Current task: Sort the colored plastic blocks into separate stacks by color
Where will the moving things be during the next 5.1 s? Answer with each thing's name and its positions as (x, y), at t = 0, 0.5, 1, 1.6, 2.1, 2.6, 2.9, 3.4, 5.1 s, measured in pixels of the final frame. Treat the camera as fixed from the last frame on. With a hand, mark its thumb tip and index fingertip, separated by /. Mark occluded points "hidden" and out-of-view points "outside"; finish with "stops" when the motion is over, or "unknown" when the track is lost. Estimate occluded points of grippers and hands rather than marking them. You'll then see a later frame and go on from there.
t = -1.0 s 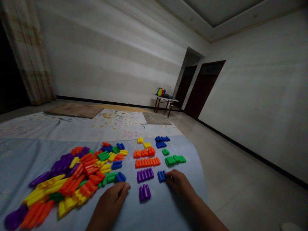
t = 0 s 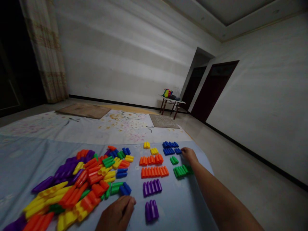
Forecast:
blue plastic block: (178, 151) (175, 151) (172, 151) hidden hidden hidden (174, 151) stops
blue plastic block: (125, 189) (125, 189) (125, 189) (125, 189) (125, 189) (125, 189) (125, 191) (154, 177) (180, 150)
left hand: (135, 202)/(135, 211) (135, 201)/(134, 213) (134, 200)/(134, 212) (133, 201)/(134, 212) (133, 201)/(134, 212) (134, 202)/(135, 215) (136, 211)/(136, 222) (137, 208)/(135, 221) unknown
right hand: (182, 151)/(180, 150) (178, 151)/(177, 150) (172, 152)/(172, 150) (171, 148)/(170, 144) (170, 146)/(169, 145) unknown

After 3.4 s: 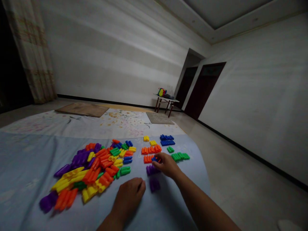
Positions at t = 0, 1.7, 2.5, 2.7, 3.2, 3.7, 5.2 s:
blue plastic block: (155, 160) (175, 142) stops
green plastic block: (125, 171) (125, 171) (125, 171) (125, 171) (130, 170) (166, 167) (186, 153)
blue plastic block: (128, 160) (128, 160) (128, 160) (128, 161) (131, 162) (134, 164) (134, 164)
right hand: (154, 163)/(154, 158) (178, 140)/(176, 140) (137, 162)/(133, 159) (126, 167)/(122, 160) (131, 174)/(128, 169) (167, 170)/(165, 167) (187, 155)/(187, 152)

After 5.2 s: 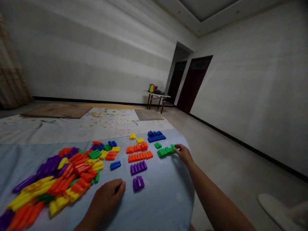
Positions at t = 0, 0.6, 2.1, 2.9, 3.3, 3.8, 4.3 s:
blue plastic block: (116, 166) (116, 166) (113, 167) (165, 140) (165, 143) (164, 136) (164, 138)
left hand: (125, 183)/(119, 195) (125, 184)/(118, 195) (117, 179)/(116, 190) stops
right hand: (174, 149)/(174, 146) (175, 149)/(173, 149) (113, 173)/(111, 164) (166, 143)/(163, 139) (165, 142)/(167, 141) (166, 137)/(166, 135) (165, 136)/(164, 135)

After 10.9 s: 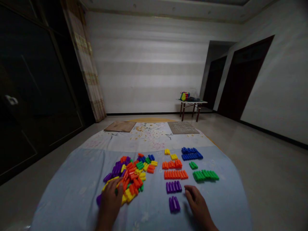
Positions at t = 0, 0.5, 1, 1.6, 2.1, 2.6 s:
blue plastic block: (151, 157) (151, 157) (149, 158) (150, 163) (151, 169) (137, 175)
left hand: (122, 185)/(123, 181) (102, 194)/(103, 188) (98, 202)/(103, 193) (99, 203)/(104, 193) (101, 199)/(105, 191) (102, 196)/(105, 190)
right hand: (187, 192)/(184, 189) (183, 184)/(180, 182) (145, 160)/(147, 154) (139, 168)/(139, 166) (150, 172)/(151, 170) (144, 178)/(138, 175)

